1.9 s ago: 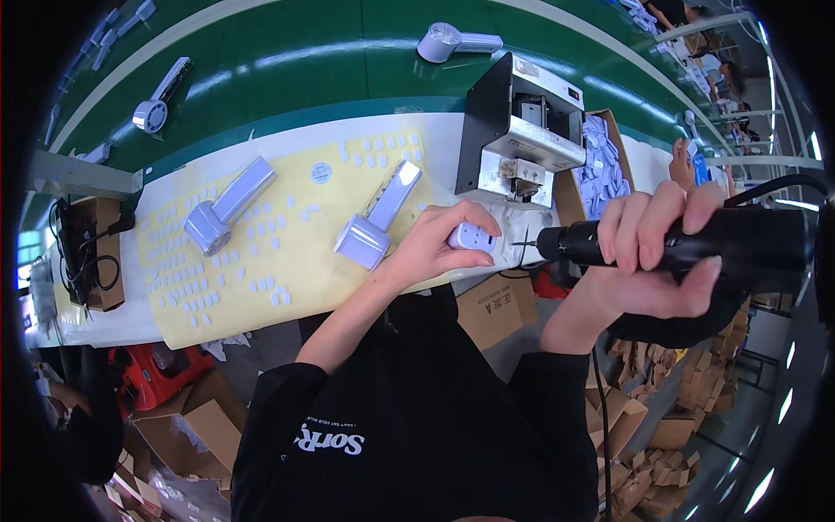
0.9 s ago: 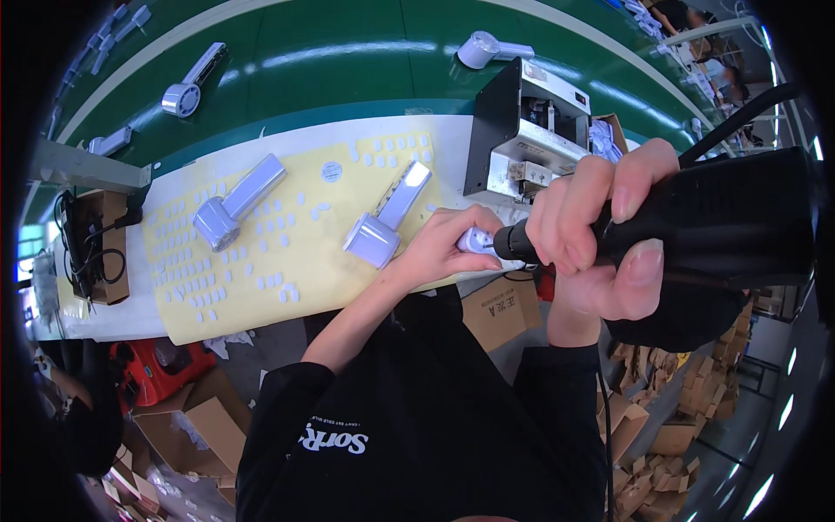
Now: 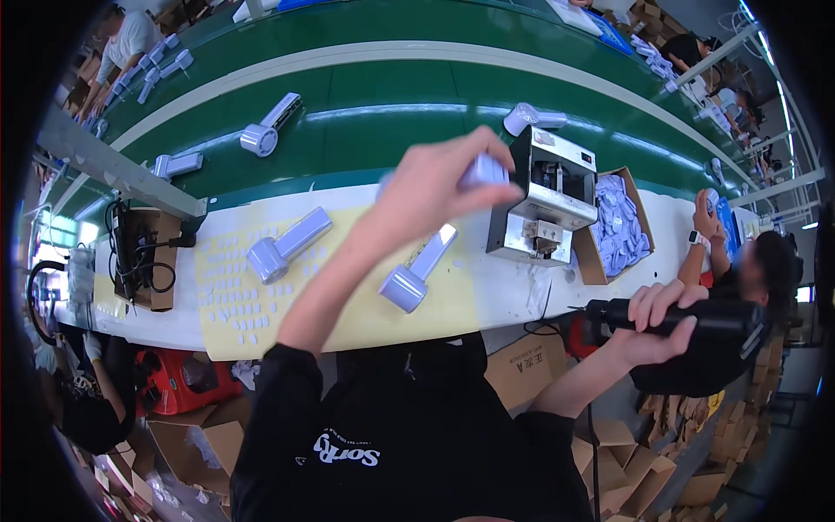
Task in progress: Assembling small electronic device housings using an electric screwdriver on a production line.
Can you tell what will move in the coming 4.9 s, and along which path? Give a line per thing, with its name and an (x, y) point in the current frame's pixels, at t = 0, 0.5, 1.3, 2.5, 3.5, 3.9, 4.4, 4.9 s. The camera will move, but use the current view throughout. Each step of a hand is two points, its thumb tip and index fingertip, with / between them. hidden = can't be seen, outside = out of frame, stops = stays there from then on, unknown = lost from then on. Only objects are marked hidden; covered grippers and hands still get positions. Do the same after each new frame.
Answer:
black electric screwdriver: (678, 318) (675, 275) (641, 220) (502, 348) (658, 297) (642, 218) (635, 226) (669, 276)
lavender handheld fan housing: (470, 175) (564, 105) stops
lavender handheld fan housing: (269, 127) (269, 127) (382, 196) (477, 275) (507, 291) (510, 288) (509, 281) (507, 281)
left hand: (509, 196)/(495, 164) (359, 76)/(343, 58) (408, 209)/(386, 162) (504, 306)/(501, 253) (516, 311)/(517, 289) (520, 311)/(516, 286) (522, 311)/(518, 282) (524, 310)/(518, 280)
right hand: (696, 332)/(689, 306) (650, 260)/(655, 267) (607, 233)/(625, 232) (510, 306)/(522, 306) (634, 304)/(643, 279) (624, 210)/(623, 196) (614, 239)/(597, 219) (710, 350)/(659, 249)

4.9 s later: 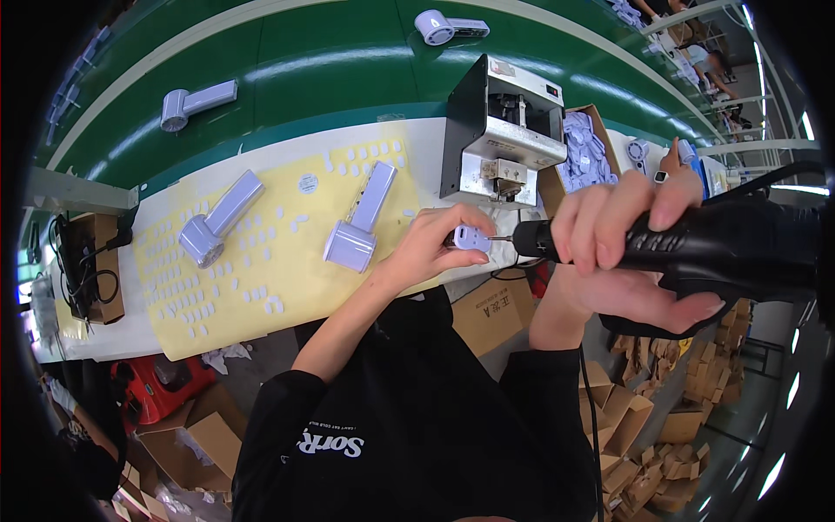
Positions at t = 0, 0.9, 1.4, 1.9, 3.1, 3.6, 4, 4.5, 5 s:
black electric screwdriver: (678, 245) (651, 236) (621, 176) (657, 231) (658, 253) (650, 258) (607, 175) (582, 149) (577, 347)
lavender handheld fan housing: (470, 239) (468, 246) (471, 242) (471, 242) (463, 251) (194, 77) (249, 50) stops
lavender handheld fan housing: (196, 103) (196, 103) (196, 103) (196, 103) (196, 103) (196, 103) (196, 103) (393, 48) (482, 268)
left hand: (491, 267)/(481, 231) (488, 273)/(481, 236) (490, 270)/(484, 235) (491, 273)/(485, 235) (487, 276)/(481, 241) (296, 43)/(284, 28) (314, 43)/(306, 27) (382, 70)/(384, 37) (482, 281)/(491, 232)
right hand: (721, 338)/(668, 211) (654, 356)/(598, 205) (626, 195)/(584, 154) (679, 276)/(632, 202) (653, 358)/(595, 235) (641, 256)/(630, 242) (588, 201)/(599, 201) (571, 182)/(587, 177) (534, 264)/(553, 274)

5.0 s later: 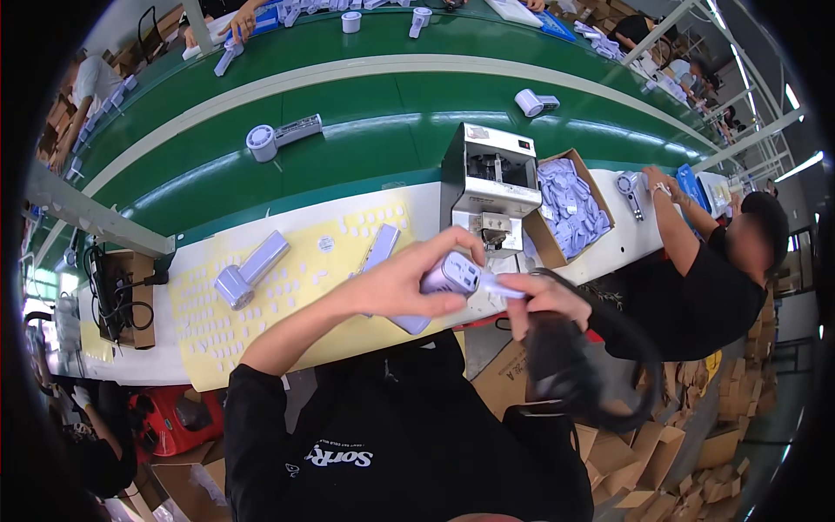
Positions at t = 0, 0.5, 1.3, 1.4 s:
black electric screwdriver: (561, 359) (561, 331) (575, 209) (572, 211)
lavender handheld fan housing: (447, 278) (461, 296) (460, 283) (459, 283)
small lavender plastic cover: (500, 287) (480, 305) hidden hidden
right hand: (515, 292)/(531, 298) (493, 313)/(512, 309) (574, 221)/(547, 203) (576, 223)/(546, 206)

